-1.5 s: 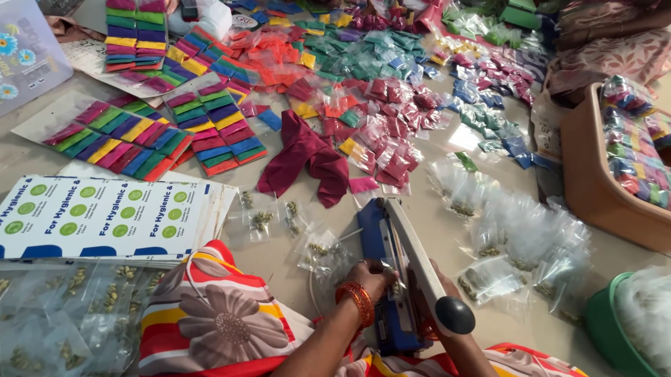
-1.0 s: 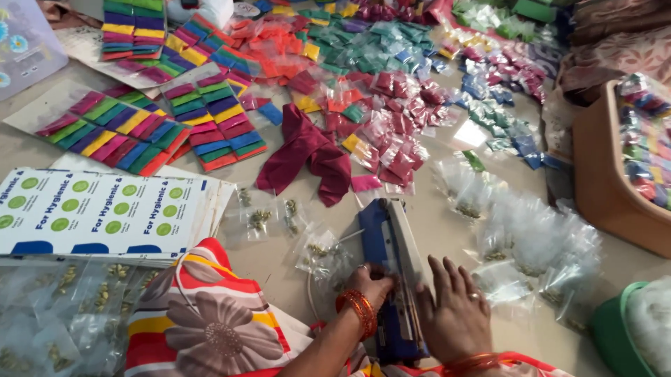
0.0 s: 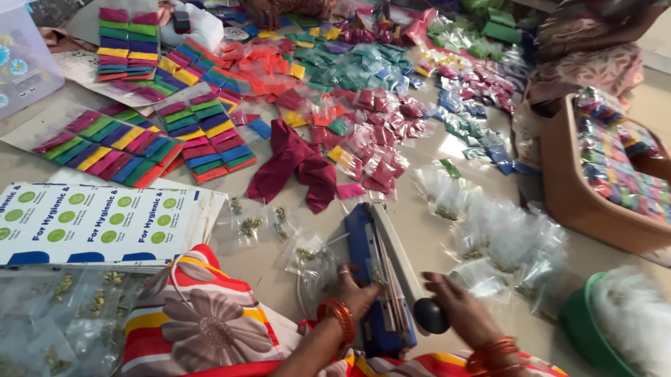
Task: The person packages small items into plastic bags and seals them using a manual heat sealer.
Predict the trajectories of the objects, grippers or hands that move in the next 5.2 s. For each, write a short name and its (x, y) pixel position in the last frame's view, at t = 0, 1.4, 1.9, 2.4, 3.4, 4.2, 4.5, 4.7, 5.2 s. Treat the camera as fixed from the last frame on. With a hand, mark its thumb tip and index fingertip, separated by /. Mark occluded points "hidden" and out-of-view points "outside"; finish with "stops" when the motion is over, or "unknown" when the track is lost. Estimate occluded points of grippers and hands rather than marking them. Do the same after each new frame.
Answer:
small clear bag of cardamom: (377, 276) (380, 284) (281, 219) (263, 191) stops
small clear bag of cardamom: hidden (439, 291) (389, 284) (378, 285) (376, 284) (381, 268) (385, 271) (386, 280) (390, 274)
small clear bag of cardamom: hidden hidden hidden hidden hidden (468, 277) (462, 276) (459, 282) (453, 284)
left hand: (377, 279)/(352, 268) (373, 256)/(369, 260) (338, 251)/(352, 266) (379, 274)/(370, 278) (362, 267)/(359, 273) (385, 262)/(354, 249) (398, 298)/(358, 251) (374, 262)/(363, 262) (381, 250)/(373, 260)
right hand: (436, 278)/(424, 274) (446, 284)/(452, 283) (418, 275)/(415, 280) (443, 261)/(432, 252) (402, 286)/(413, 264) (456, 272)/(487, 269) (462, 273)/(480, 274) (455, 274)/(468, 271) (451, 273)/(458, 271)

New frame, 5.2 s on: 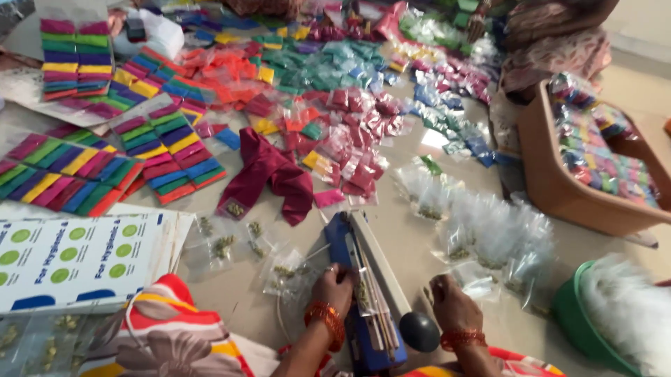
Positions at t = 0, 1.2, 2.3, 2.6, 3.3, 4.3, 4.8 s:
blue manual heat sealer: (365, 289) (351, 294) (363, 297) (363, 297) (363, 297) (363, 297) (350, 292)
small clear bag of cardamom: (367, 293) (245, 252) stops
small clear bag of cardamom: (437, 293) (354, 299) (358, 296) (363, 297) (366, 302) (186, 207) (186, 207)
small clear bag of cardamom: hidden hidden hidden (462, 291) (441, 302) (368, 305) (354, 298)
left hand: (358, 265)/(352, 276) (351, 283)/(345, 284) (366, 302)/(337, 288) (370, 284)/(336, 265) (358, 277)/(349, 283) (362, 289)/(353, 290) (353, 287)/(346, 286)
right hand: (435, 282)/(441, 279) (382, 300)/(387, 269) (416, 292)/(411, 276) (460, 283)/(479, 274) (446, 283)/(453, 288) (406, 286)/(404, 284) (369, 314)/(379, 270)

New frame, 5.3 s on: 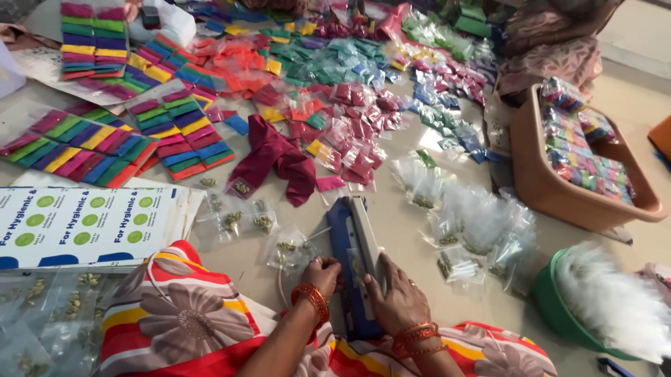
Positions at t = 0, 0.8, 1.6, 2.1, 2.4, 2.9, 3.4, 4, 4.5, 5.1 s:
small clear bag of cardamom: (355, 267) (362, 273) (364, 275) (259, 219) stops
small clear bag of cardamom: hidden (450, 263) (428, 268) (367, 280) (365, 276) (360, 273) (354, 273) (359, 260) (365, 270) (371, 268)
small clear bag of cardamom: hidden hidden hidden hidden hidden hidden hidden (459, 258) (452, 265) (425, 279)
left hand: (340, 263)/(340, 263) (365, 261)/(332, 237) (355, 247)/(353, 251) (361, 261)/(355, 267) (358, 263)/(352, 263) (354, 253)/(351, 255) (326, 260)/(321, 255) (375, 263)/(337, 233) (382, 290)/(336, 240) (358, 244)/(356, 249)
right hand: (370, 276)/(388, 252) (446, 265)/(475, 264) (430, 261)/(435, 261) (387, 275)/(384, 266) (415, 258)/(407, 257) (375, 286)/(383, 245) (378, 280)/(389, 252) (460, 254)/(490, 250) (453, 260)/(465, 260) (427, 266)/(422, 269)

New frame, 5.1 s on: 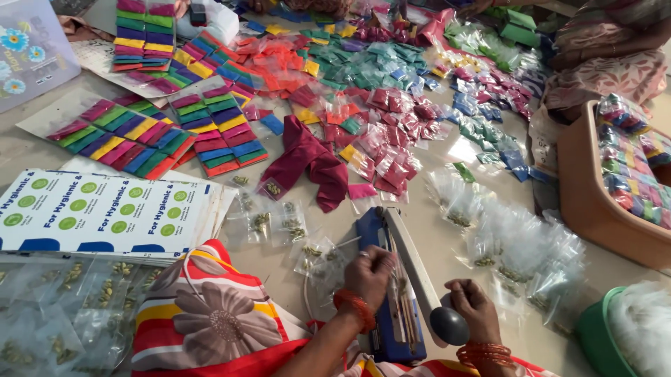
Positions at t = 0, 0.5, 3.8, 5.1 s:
small clear bag of cardamom: (396, 281) (260, 220) stops
small clear bag of cardamom: (451, 297) (395, 294) (386, 281) (416, 287)
bunch of clear cardamom bags: (456, 197) (456, 197) (458, 188) (498, 285)
left hand: (385, 255)/(382, 261) (392, 277)/(381, 278) (359, 279)/(355, 283) (399, 262)/(396, 266)
right hand: (453, 285)/(448, 287) (418, 286)/(412, 285) (475, 196)/(469, 192) (453, 296)/(474, 294)

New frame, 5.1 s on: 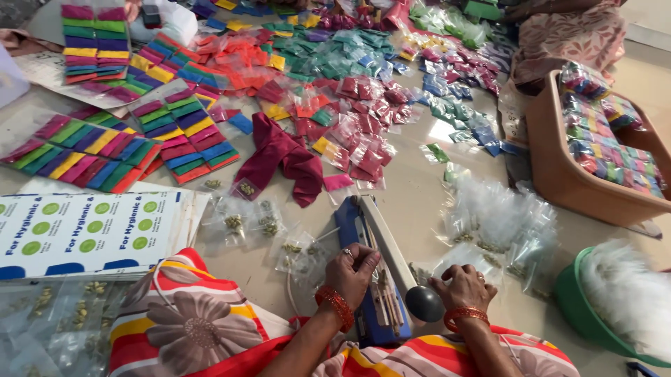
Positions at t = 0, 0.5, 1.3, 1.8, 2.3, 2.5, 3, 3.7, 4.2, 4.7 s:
blue manual heat sealer: (372, 269) (372, 269) (372, 269) (372, 269) (372, 269) (372, 269) (368, 283) (367, 268) (372, 271) (372, 271)
small clear bag of cardamom: (380, 279) (253, 257) stops
small clear bag of cardamom: (432, 274) (430, 273) (428, 280) (421, 276) (413, 267) (373, 286) (364, 283) (364, 270) (369, 273) (374, 271)
left hand: (369, 254)/(367, 258) (334, 264)/(337, 266) (351, 270)/(353, 272) (351, 265)/(353, 268) (357, 264)/(360, 269) (366, 267)/(363, 279) (368, 270)/(357, 274) (360, 264)/(355, 268) (360, 263)/(357, 270) (376, 260)/(347, 253)
right hand: (428, 281)/(448, 277) (422, 280)/(443, 274) (427, 264)/(433, 266) (413, 279)/(421, 273) (427, 265)/(428, 265) (412, 283)/(407, 277) (388, 293)/(400, 258) (386, 279)/(403, 256) (428, 262)/(432, 265) (428, 275)/(442, 274)

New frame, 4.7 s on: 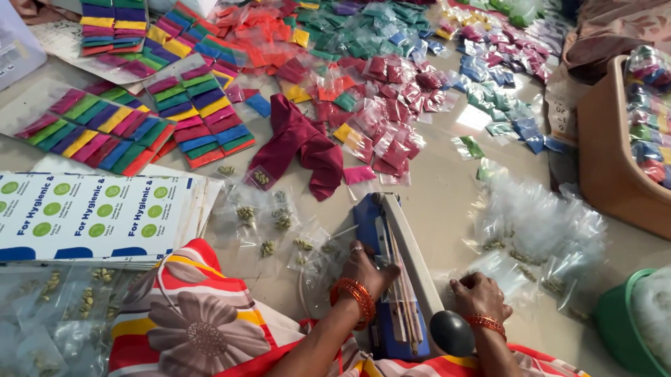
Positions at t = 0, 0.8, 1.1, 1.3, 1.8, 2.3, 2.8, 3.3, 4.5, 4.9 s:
small clear bag of cardamom: (395, 278) (394, 279) (330, 246) (270, 239) stops
small clear bag of cardamom: (463, 281) (456, 294) (446, 292) (396, 289) (392, 279) (385, 274) (394, 276) (391, 271) (401, 279) (290, 215)
small clear bag of cardamom: hidden hidden hidden hidden hidden hidden hidden (456, 294) (467, 292) (440, 283)
left hand: (398, 265)/(367, 254) (387, 256)/(381, 260) (349, 244)/(356, 254) (377, 259)/(374, 273) (395, 263)/(383, 264) (376, 260)/(374, 265) (372, 260)/(372, 266) (403, 274)/(369, 253) (390, 254)/(388, 260) (350, 244)/(363, 254)
right hand: (451, 282)/(465, 283) (465, 286)/(465, 283) (459, 281)/(459, 277) (428, 279)/(425, 273) (411, 287)/(424, 250) (408, 286)/(428, 255) (430, 291)/(438, 271) (463, 294)/(485, 287) (469, 289)/(474, 292) (452, 275)/(446, 274)

